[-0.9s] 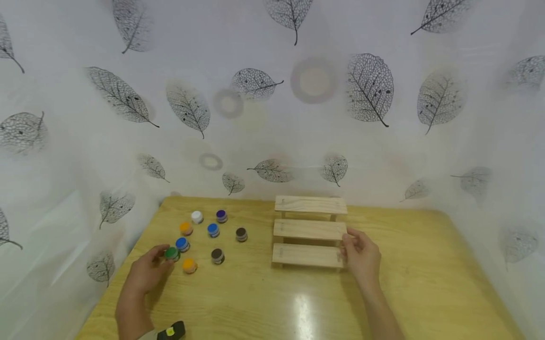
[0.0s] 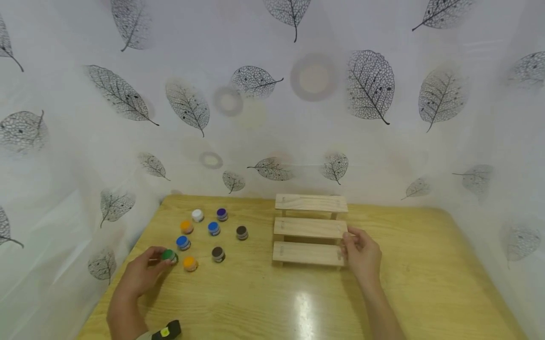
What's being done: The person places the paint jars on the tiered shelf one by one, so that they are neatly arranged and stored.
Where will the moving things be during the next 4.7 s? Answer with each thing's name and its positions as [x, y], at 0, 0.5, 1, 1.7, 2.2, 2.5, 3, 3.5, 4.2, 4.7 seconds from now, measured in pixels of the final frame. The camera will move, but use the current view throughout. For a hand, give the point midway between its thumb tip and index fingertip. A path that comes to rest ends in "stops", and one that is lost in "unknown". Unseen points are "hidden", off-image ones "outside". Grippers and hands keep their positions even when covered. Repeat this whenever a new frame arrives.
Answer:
green-lidded paint jar: [169, 256] [171, 258] [205, 249] [264, 231] [303, 217] [324, 204] [336, 199] stops
left hand: [169, 254] [171, 258] [205, 250] [264, 232] [305, 217] [326, 204] [337, 198] [333, 197] [304, 210] [278, 215]

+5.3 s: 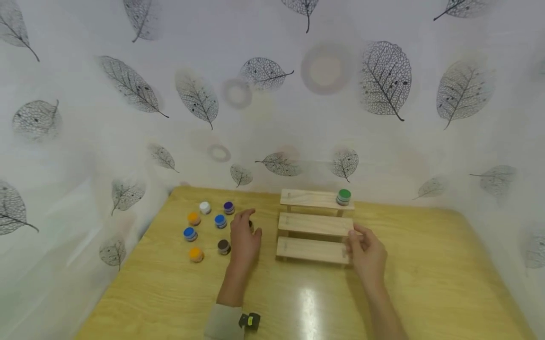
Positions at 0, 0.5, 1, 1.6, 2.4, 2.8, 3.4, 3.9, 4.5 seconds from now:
brown-lidded paint jar: [251, 226] [248, 227] [251, 225] [260, 213] [283, 198] [305, 195] [322, 193] stops
left hand: [257, 219] [249, 223] [254, 222] [263, 211] [288, 197] [309, 193] [326, 191] [324, 190] [309, 203]

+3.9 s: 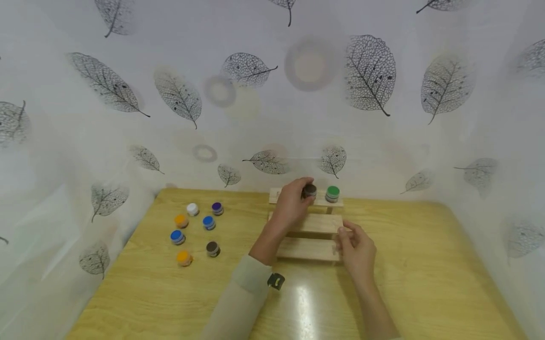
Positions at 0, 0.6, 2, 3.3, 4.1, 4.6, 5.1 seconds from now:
brown-lidded paint jar: [213, 248] [213, 248] [213, 248] [210, 248] [222, 244] [236, 231] [255, 209]
left hand: [313, 188] [297, 201] [266, 238] [204, 252] [220, 240] [236, 227] [255, 204]

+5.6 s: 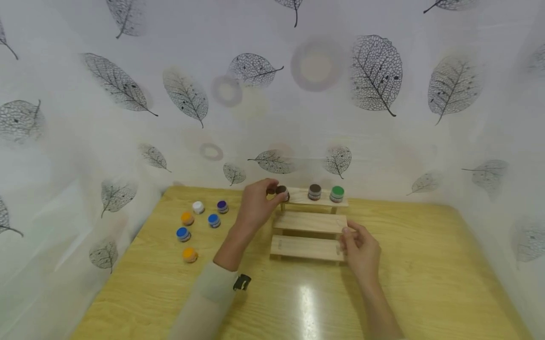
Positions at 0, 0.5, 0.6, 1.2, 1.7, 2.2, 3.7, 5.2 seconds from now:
brown-lidded paint jar: [282, 194] [294, 191] stops
blue-lidded paint jar: [214, 220] [214, 220] [214, 220] [214, 220] [214, 220] [214, 220] [213, 220] [255, 211]
left hand: [283, 189] [295, 186] [296, 185] [295, 190] [281, 202] [245, 217] [212, 218] [257, 211]

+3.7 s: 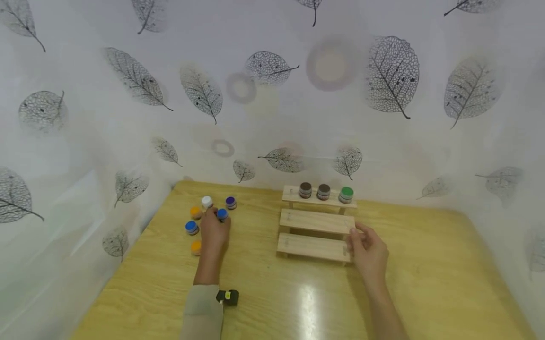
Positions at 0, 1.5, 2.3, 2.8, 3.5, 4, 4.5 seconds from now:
blue-lidded paint jar: [222, 215] [264, 208] [327, 218] [342, 218] stops
left hand: [220, 214] [266, 208] [330, 217] [345, 217] [320, 217] [289, 209] [264, 206]

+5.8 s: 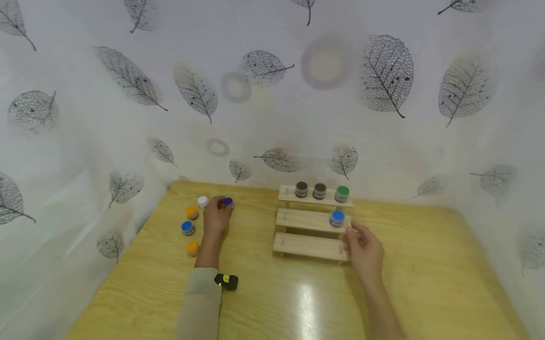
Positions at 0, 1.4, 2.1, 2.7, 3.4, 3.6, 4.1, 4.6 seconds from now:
purple-lidded paint jar: [228, 203] [267, 204] [303, 211] [317, 215] stops
left hand: [226, 201] [269, 204] [303, 210] [319, 215] [314, 214] [308, 215] [283, 232] [234, 249]

